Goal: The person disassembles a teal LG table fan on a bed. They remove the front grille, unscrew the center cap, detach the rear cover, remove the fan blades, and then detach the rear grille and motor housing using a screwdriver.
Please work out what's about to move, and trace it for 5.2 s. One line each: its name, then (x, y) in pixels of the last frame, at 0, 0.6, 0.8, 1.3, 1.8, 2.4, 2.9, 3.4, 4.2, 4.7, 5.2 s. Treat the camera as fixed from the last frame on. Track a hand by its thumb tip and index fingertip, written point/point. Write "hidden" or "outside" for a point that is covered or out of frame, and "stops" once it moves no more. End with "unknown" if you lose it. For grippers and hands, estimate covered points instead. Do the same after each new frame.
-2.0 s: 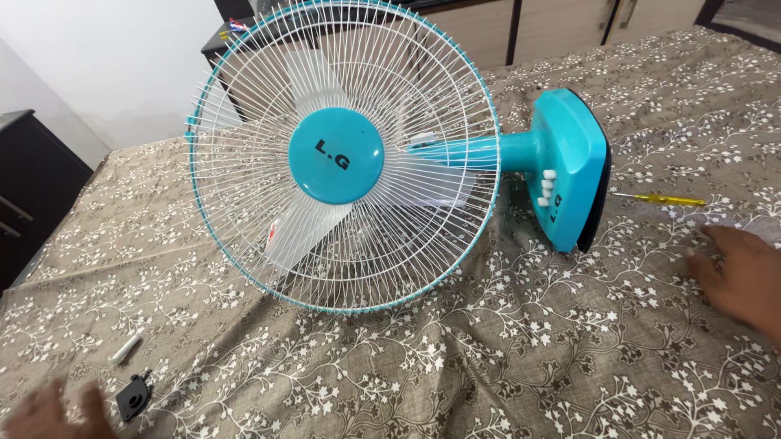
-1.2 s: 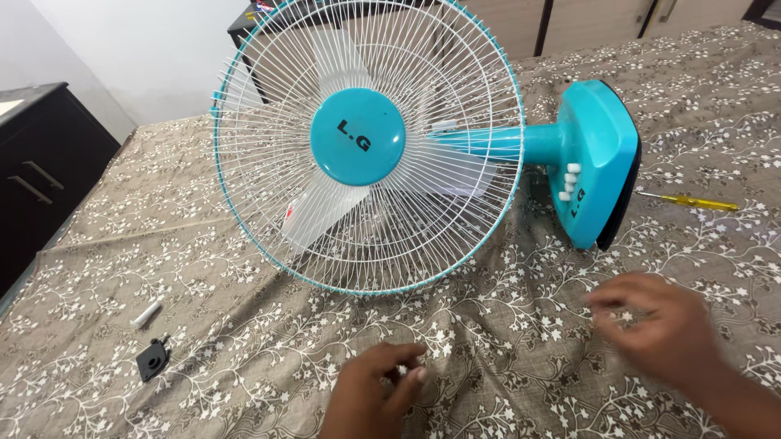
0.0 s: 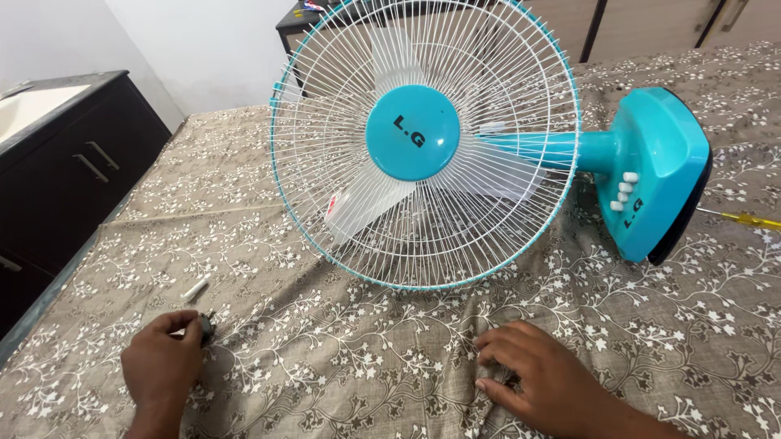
teal table fan body: (482, 149) (482, 149) (482, 149) (484, 140) (485, 141) (484, 137) (481, 133) (484, 133) (491, 139) (481, 141) (483, 140)
white wire front grille: (415, 133) (415, 133) (415, 133) (429, 127) (436, 126) (433, 137) (426, 141) (429, 139) (112, 44) (90, 214) (161, 285)
teal round LG center cap: (412, 133) (412, 133) (412, 133) (431, 126) (439, 124) (437, 132) (426, 136) (426, 137) (117, 33) (126, 222) (164, 289)
left hand: (202, 322)/(194, 318) (268, 269)/(257, 264) (313, 245)/(327, 256) (354, 255)/(357, 249) (390, 279)/(369, 250) (386, 274)/(377, 246) (299, 263)/(332, 258) (301, 235)/(325, 258) (14, 311)/(79, 327) (109, 328)/(110, 360) (224, 345)/(201, 364)
right hand: (482, 386)/(483, 363) (519, 289)/(540, 249) (477, 298)/(477, 257) (446, 300)/(442, 255) (457, 278)/(440, 270) (444, 291)/(446, 292) (451, 298)/(452, 296) (454, 305)/(442, 297) (467, 304)/(460, 263) (458, 306)/(462, 260) (460, 306)/(464, 260)

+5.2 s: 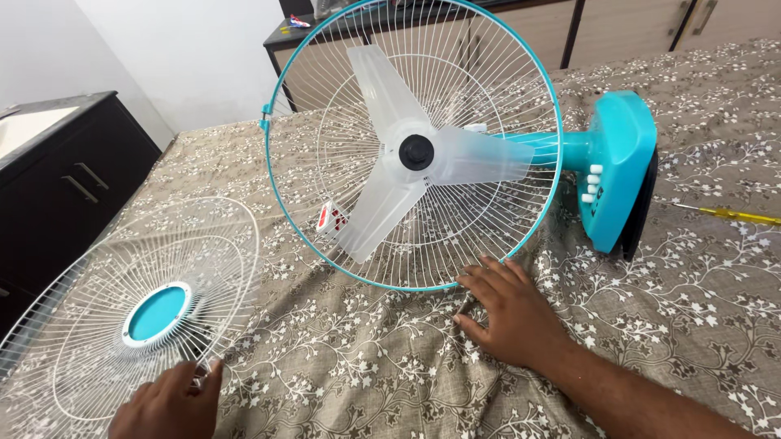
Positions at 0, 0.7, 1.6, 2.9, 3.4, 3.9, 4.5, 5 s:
teal table fan body: (472, 154) (477, 147) (491, 135) (498, 114) (496, 117) (484, 120) stops
white wire front grille: (153, 317) (163, 312) (163, 312) (163, 312) (163, 312) (163, 312) (163, 312) (156, 290)
teal round LG center cap: (157, 315) (163, 310) (163, 310) (163, 310) (163, 310) (163, 310) (163, 310) (159, 286)
yellow screwdriver: (733, 215) (733, 215) (733, 215) (733, 215) (733, 215) (733, 215) (731, 223) (704, 236)
left hand: (220, 372)/(197, 393) (307, 306)/(277, 291) (331, 204)/(342, 214) (392, 223)/(362, 209) (365, 318)/(336, 281) (356, 321)/(332, 288) (197, 339)/(246, 338) (195, 361)/(218, 351)
right hand: (458, 320)/(460, 273) (514, 257)/(540, 225) (587, 209)/(625, 179) (564, 226)/(627, 191) (571, 230)/(625, 192) (678, 222)/(687, 188) (684, 231)/(696, 216) (686, 228)/(701, 219)

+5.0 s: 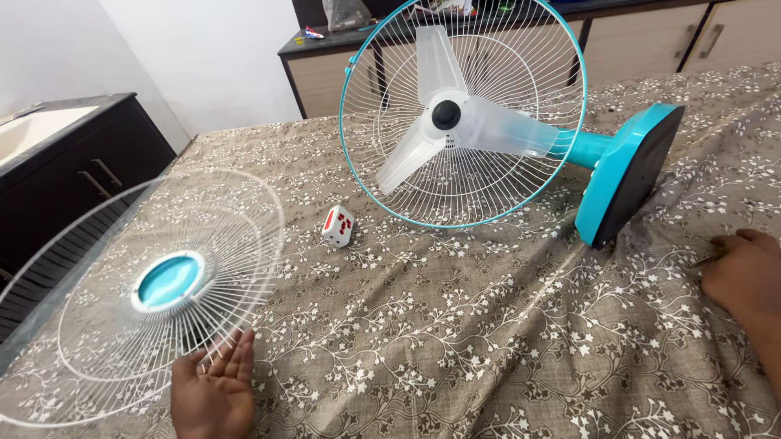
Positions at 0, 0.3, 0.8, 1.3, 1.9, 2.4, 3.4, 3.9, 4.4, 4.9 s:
white wire front grille: (167, 282) (245, 252) (396, 310) (439, 346) (458, 307) (459, 313) (465, 309) (461, 316) stops
teal round LG center cap: (168, 280) (251, 247) (395, 306) (438, 346) (456, 311) (459, 317) stops
yellow screwdriver: (718, 254) (740, 241) (648, 260) (517, 286) (442, 277) (446, 296) (470, 269) (461, 274) (457, 270) (488, 213)
small white plastic peg: hidden hidden (387, 369) (387, 369) (387, 369) (387, 369) (412, 317) (279, 313) (234, 329) (186, 345)
left hand: (203, 353)/(225, 345) (240, 384)/(262, 364) (268, 390)/(292, 389) (275, 358)/(300, 381) (309, 309)/(330, 285) (355, 302)/(368, 287) (348, 308)/(359, 294) (282, 323)/(280, 310) (178, 355)/(160, 352) (348, 270)/(341, 249)
right hand: (699, 246)/(714, 238) (710, 244)/(727, 239) (773, 220)/(766, 215) (529, 290)/(512, 283) (451, 293)/(436, 284) (457, 305)/(439, 297) (484, 280)/(467, 274) (474, 281)/(459, 278) (463, 279)/(451, 266) (492, 222)/(479, 210)

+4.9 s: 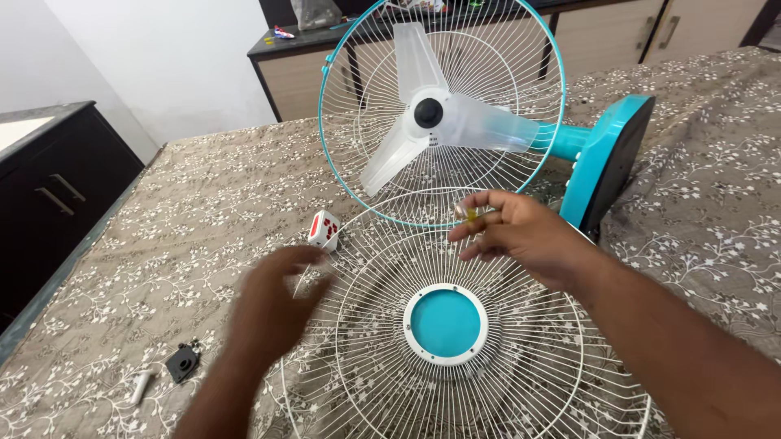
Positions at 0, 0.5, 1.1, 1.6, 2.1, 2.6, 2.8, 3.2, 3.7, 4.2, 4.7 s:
yellow screwdriver: (471, 218) (465, 238) (464, 247) (445, 262) (448, 271) (447, 279) (445, 281) (448, 275) stops
left hand: (328, 283)/(319, 260) (439, 288)/(447, 275) (426, 284)/(434, 274) (436, 271)/(444, 237) (457, 279)/(445, 259) (457, 286)/(443, 267) (463, 292)/(445, 270) (460, 285)/(444, 269) (465, 287)/(451, 270) (454, 280)/(444, 265) (455, 279)/(445, 263)
right hand: (475, 226)/(461, 213) (459, 247)/(458, 248) (452, 261)/(452, 256) (444, 279)/(442, 277) (441, 286)/(446, 278) (444, 292)/(442, 273) (443, 295)/(444, 277) (444, 295)/(443, 278) (446, 294)/(441, 275) (451, 296)/(442, 268) (448, 293)/(441, 263)

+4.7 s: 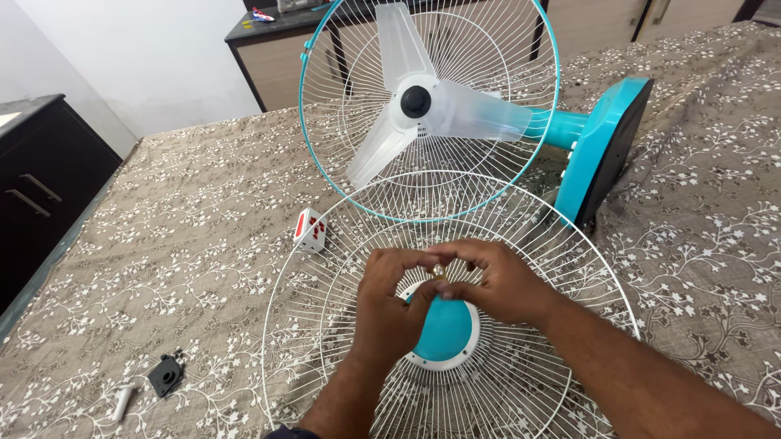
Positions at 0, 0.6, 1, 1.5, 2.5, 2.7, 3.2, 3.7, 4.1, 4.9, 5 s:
yellow screwdriver: (439, 274) (438, 277) (442, 274) (481, 232) (453, 241) (413, 247) (412, 257) (404, 269) (399, 276) (391, 288) (381, 292)
left hand: (445, 279)/(434, 262) (451, 290)/(434, 264) (452, 285)/(436, 256) (443, 287)/(442, 281) (342, 241)/(352, 238) (364, 262)/(375, 270) (380, 283)/(386, 284) (381, 281)/(390, 285) (378, 275)/(388, 282) (398, 295)/(384, 280) (393, 295)/(387, 269)
right hand: (438, 294)/(430, 261) (436, 290)/(432, 269) (437, 287)/(431, 265) (476, 233)/(498, 205) (448, 239)/(463, 211) (409, 248)/(415, 226) (407, 257)/(410, 238) (400, 278)/(398, 249) (397, 284)/(391, 258) (381, 310)/(390, 305) (382, 311)/(386, 310)

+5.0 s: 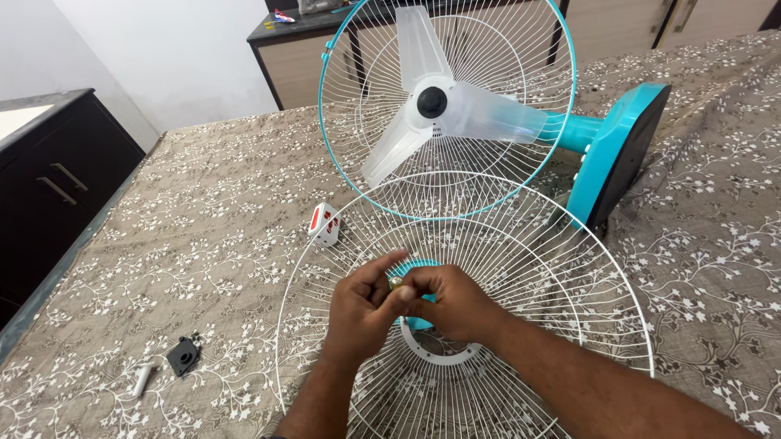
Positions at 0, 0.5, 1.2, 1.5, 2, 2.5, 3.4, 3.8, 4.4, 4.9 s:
yellow screwdriver: (398, 287) (409, 283) (397, 287) (399, 297) (399, 301) (393, 286) (395, 283) (432, 259) stops
left hand: (410, 290)/(405, 264) (422, 290)/(404, 290) (412, 290)/(389, 288) (398, 280)/(405, 271) (398, 285)/(400, 276) (408, 284)/(385, 283) (403, 283)/(395, 280) (406, 322)/(398, 312) (408, 326)/(399, 321) (407, 319)/(397, 321)
right hand: (398, 305)/(402, 305) (399, 310)/(411, 300) (397, 312)/(405, 302) (398, 304)/(391, 297) (396, 312)/(396, 309) (394, 315)/(399, 303) (398, 312)/(394, 300) (419, 271)/(413, 263) (426, 259)/(421, 258) (424, 264)/(418, 260)

